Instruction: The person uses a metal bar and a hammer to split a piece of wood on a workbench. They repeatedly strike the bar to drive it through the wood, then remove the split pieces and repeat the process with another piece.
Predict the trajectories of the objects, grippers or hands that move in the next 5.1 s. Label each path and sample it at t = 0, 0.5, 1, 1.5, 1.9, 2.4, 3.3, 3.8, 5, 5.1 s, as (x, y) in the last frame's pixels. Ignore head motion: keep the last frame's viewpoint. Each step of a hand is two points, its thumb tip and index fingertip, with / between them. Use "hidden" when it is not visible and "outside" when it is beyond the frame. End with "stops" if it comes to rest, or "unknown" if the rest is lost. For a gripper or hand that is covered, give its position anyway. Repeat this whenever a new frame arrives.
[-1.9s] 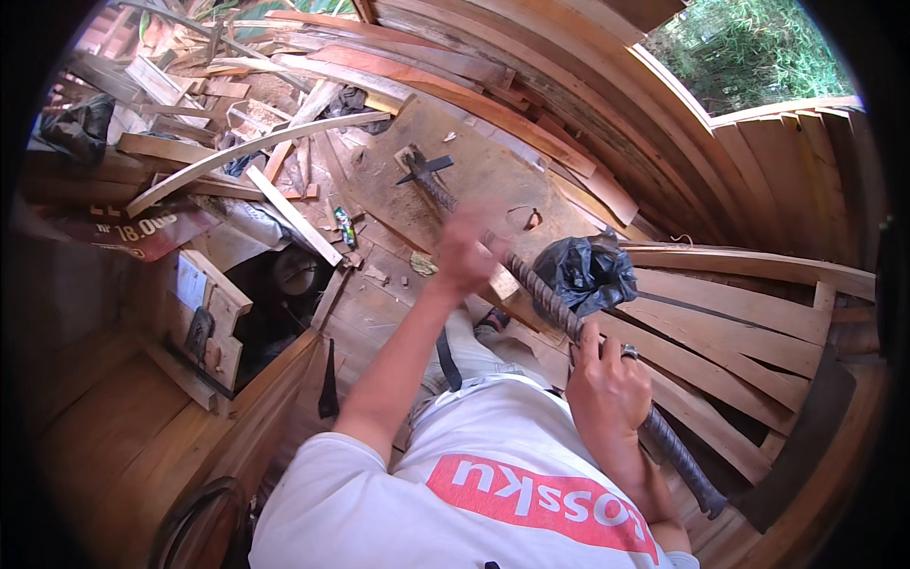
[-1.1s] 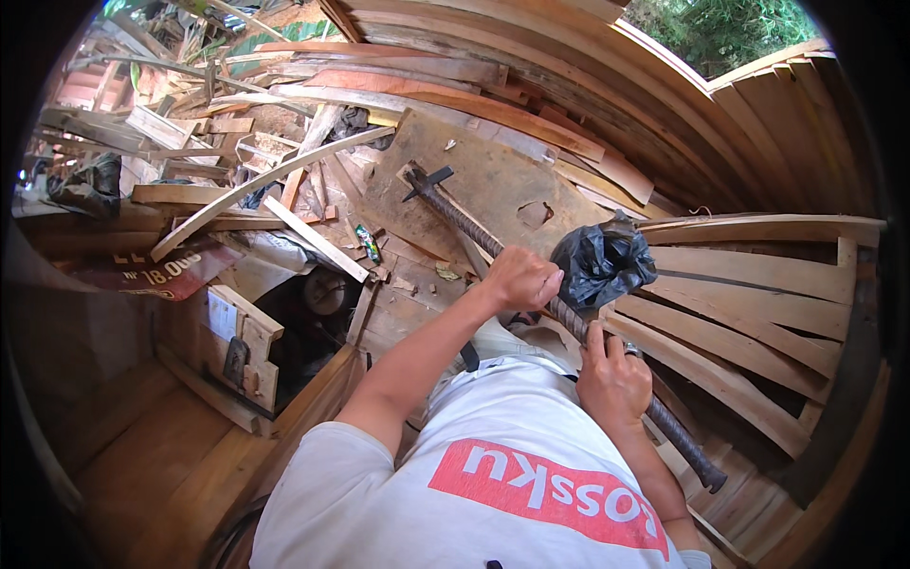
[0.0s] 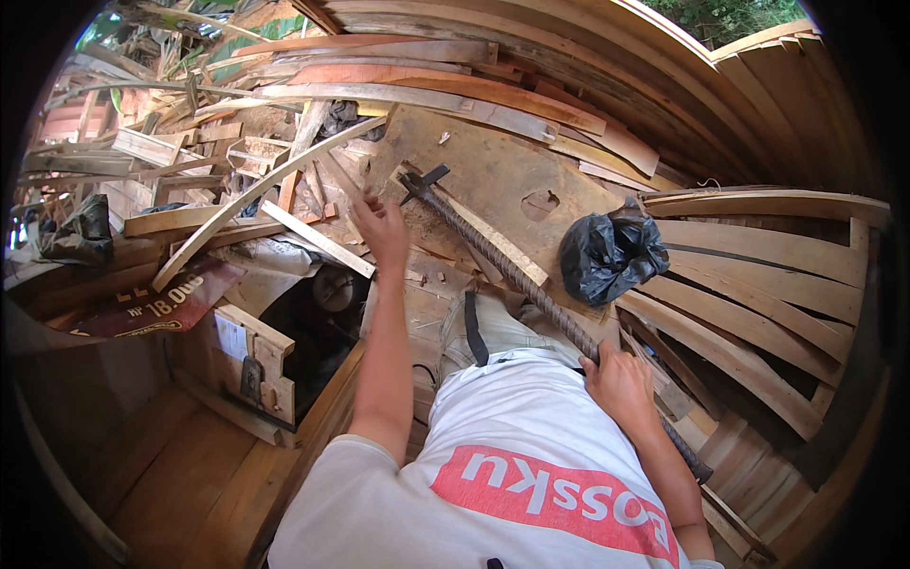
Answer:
ribbed steel crowbar: (546, 303) (544, 301) (537, 297) (535, 295) (535, 293) (532, 290) (537, 288) (551, 294) (570, 361) (571, 361)
left hand: (392, 198)/(373, 188) (415, 187)/(413, 175) (415, 190)/(413, 178) (415, 190)/(411, 178) (416, 188)/(411, 176) (415, 187)/(411, 175) (414, 182)/(404, 172) (434, 171)/(427, 164) (620, 227)/(623, 220) (633, 231)/(635, 223)
right hand: (588, 362)/(608, 363) (586, 361)/(606, 360) (581, 358)/(601, 360) (576, 354)/(595, 355) (574, 345)/(593, 347) (574, 344)/(589, 341) (575, 338)/(587, 336) (585, 348)/(598, 349) (586, 412)/(597, 413) (586, 413)/(597, 414)

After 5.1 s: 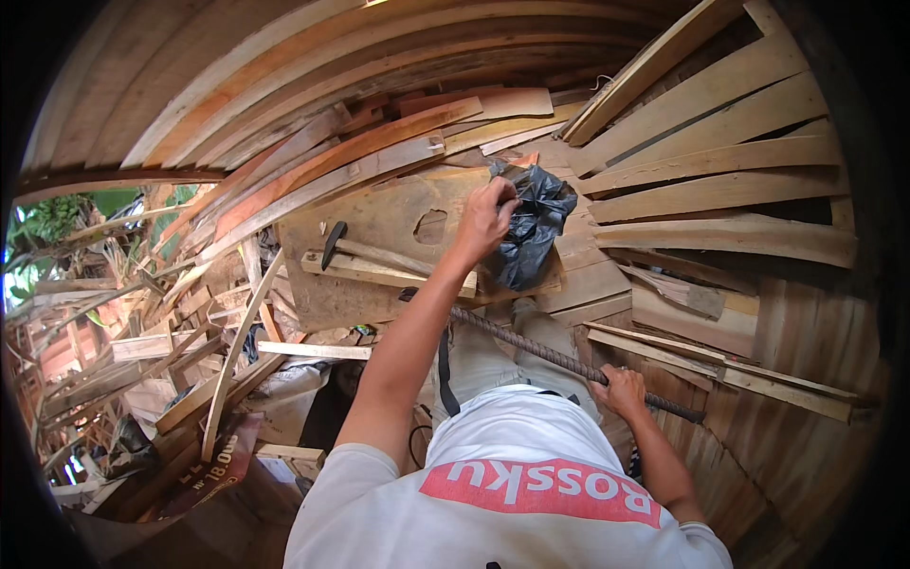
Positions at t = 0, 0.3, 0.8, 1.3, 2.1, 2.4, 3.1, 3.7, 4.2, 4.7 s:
ribbed steel crowbar: (540, 350) (532, 343) (515, 327) (546, 356) (424, 290) (387, 283) (376, 287) (388, 499) stops
hammer with wooden handle: (373, 253) (373, 253) (373, 253) (360, 282) (376, 479) (359, 485) (348, 472) (382, 484) (402, 498) (372, 518)
short wooden board with nails: (387, 273) (387, 273) (386, 271) (394, 282) (394, 450) (379, 459) (365, 443) (392, 450) (408, 463) (408, 472)
left hand: (513, 201)/(510, 192) (512, 227)/(512, 213) (385, 234)/(353, 280) (374, 270)/(351, 296) (366, 459)/(362, 420) (359, 468)/(357, 432) (349, 448)/(347, 436) (375, 467)/(373, 457) (392, 477)/(393, 467) (400, 493)/(359, 464)
right hand: (593, 384)/(606, 378) (590, 379)/(602, 375) (605, 374)/(616, 367) (620, 385)/(630, 375) (473, 294)/(479, 284) (437, 279)/(434, 268) (448, 288)/(434, 264) (466, 545)/(426, 567) outside (434, 480)/(410, 467)

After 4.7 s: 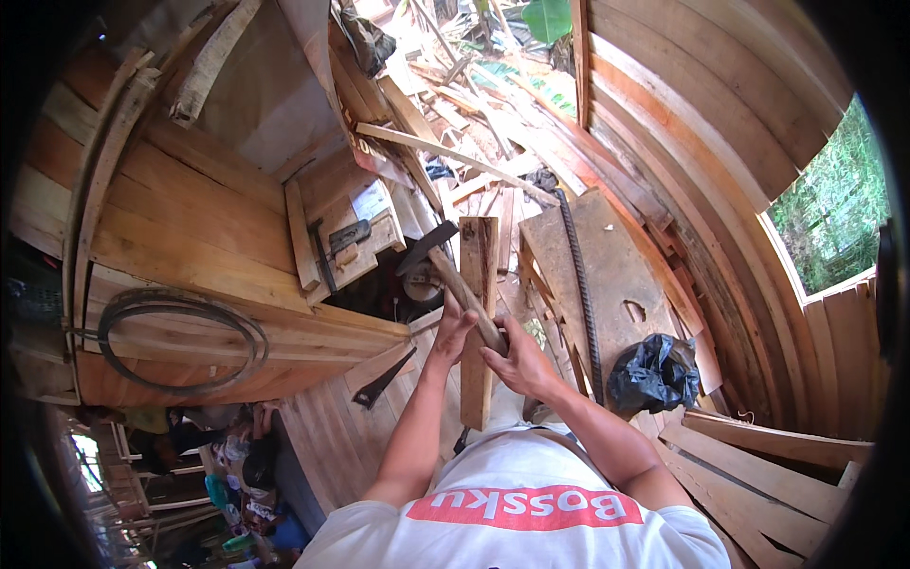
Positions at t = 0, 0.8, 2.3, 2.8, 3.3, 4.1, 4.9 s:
hammer with wooden handle: (458, 287) (529, 281) (603, 275) (573, 300) (522, 299) (681, 327) (554, 299)
short wooden board with nails: (478, 324) (479, 320) (467, 330) (476, 328) (480, 335) (482, 340) (474, 345)
left hand: (474, 316)/(460, 278) (466, 293)/(478, 287) (455, 302)/(458, 295) (471, 294)/(472, 288) (471, 299)/(472, 295) (477, 308)/(477, 299) (468, 312)/(467, 301)
right hand: (486, 349)/(495, 324) (536, 344)/(549, 321) (558, 334)/(568, 325) (546, 331)/(553, 328) (542, 353)/(548, 340) (588, 348)/(591, 339) (549, 356)/(550, 344)

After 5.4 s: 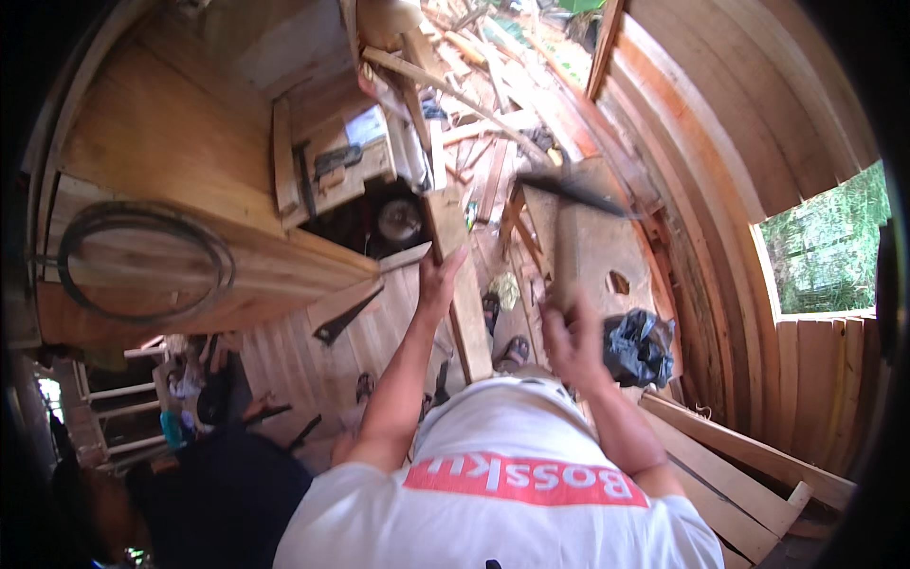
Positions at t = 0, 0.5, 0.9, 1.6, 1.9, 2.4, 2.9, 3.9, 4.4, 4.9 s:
hammer with wooden handle: (567, 249) (587, 238) (530, 254) (540, 263) (589, 227) (584, 238) (572, 238) (481, 234) (520, 233) (495, 230)
left hand: (457, 246)/(457, 241) (459, 252)/(459, 247) (451, 247)/(452, 240) (451, 249)/(454, 243) (439, 245)/(445, 244) (444, 256)/(455, 245) (437, 253)/(452, 244) (444, 246)/(461, 236) (437, 254)/(458, 244) (453, 250)/(470, 244)
right hand: (545, 306)/(548, 294) (546, 301)/(551, 291) (525, 303)/(529, 290) (519, 293)/(521, 287) (530, 281)/(534, 268) (538, 271)/(545, 269) (525, 277)/(530, 261) (510, 285)/(511, 265) (520, 289)/(519, 268) (518, 283)/(520, 266)

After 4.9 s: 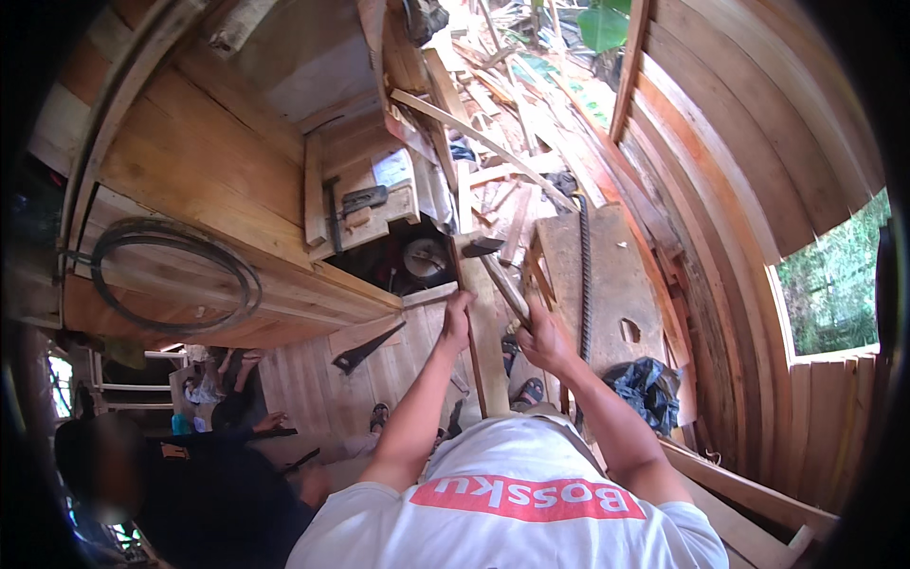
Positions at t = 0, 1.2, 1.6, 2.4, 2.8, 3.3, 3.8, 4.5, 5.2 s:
ribbed steel crowbar: (586, 292) (586, 292) (588, 301) (562, 274) (562, 288) (605, 357) (631, 416) (625, 381) (631, 386)
hammer with wooden handle: (505, 284) (627, 307) stops
short wooden board with nails: (485, 324) (430, 332) (448, 319) (518, 326) (541, 324) (578, 355) (593, 364) (592, 358) (588, 353)
left hand: (470, 297)/(487, 293) (410, 310)/(399, 304) (447, 291)/(418, 285) (530, 302)/(503, 307) (558, 300)/(533, 300) (587, 325)/(573, 321) (592, 334)/(583, 331) (586, 346)/(580, 345) (589, 345)/(576, 353)
right hand: (526, 334)/(530, 318) (597, 340)/(608, 330) (584, 354)/(593, 349) (594, 372)/(598, 382) (589, 431)/(592, 439) (602, 490)/(603, 498) (633, 524)/(635, 527) (650, 494)/(652, 500) (659, 492)/(666, 497)

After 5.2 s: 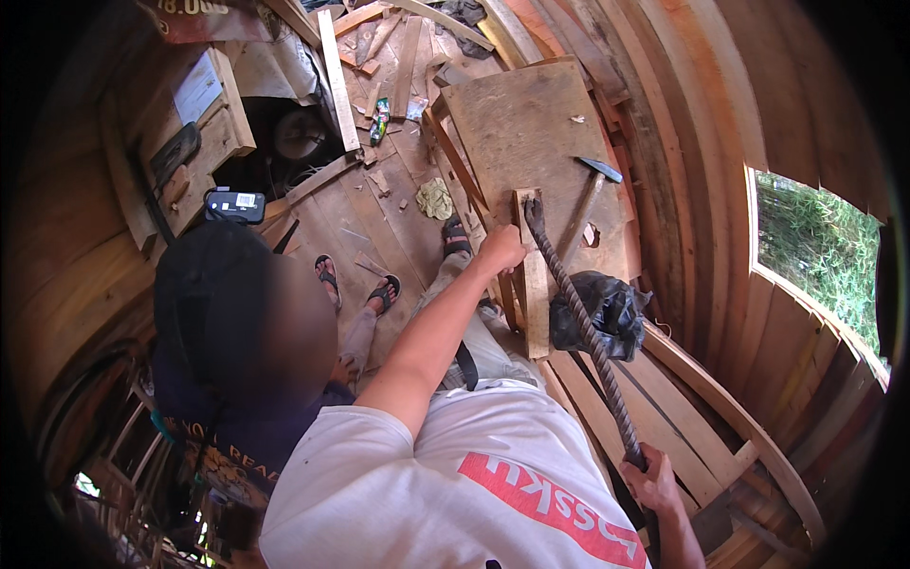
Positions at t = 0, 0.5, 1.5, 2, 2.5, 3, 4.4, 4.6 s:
ribbed steel crowbar: (600, 363) (596, 364) (581, 363) (583, 361) (632, 345) (678, 342) (633, 353) (619, 350)
hammer with wooden handle: (583, 208) (583, 208) (581, 197) (643, 194) (487, 282) (526, 266) (510, 243) (515, 245)
short wooden board with nails: (533, 275) (553, 298) (553, 298) (553, 298) (553, 298) (553, 298) (526, 282) (525, 282)
left hand: (531, 248)/(514, 259) (558, 192)/(552, 194) (593, 196)/(580, 178) (661, 182)/(650, 163) (495, 261)/(491, 256) (535, 256)/(522, 246) (528, 229)/(511, 234) (531, 229)/(513, 232)
right hand: (626, 467)/(632, 468) (610, 468)/(619, 460) (598, 463)/(604, 455) (599, 456)/(605, 448) (665, 431)/(672, 421) (741, 416)/(747, 404) (673, 443)/(681, 424) (657, 447)/(666, 430)

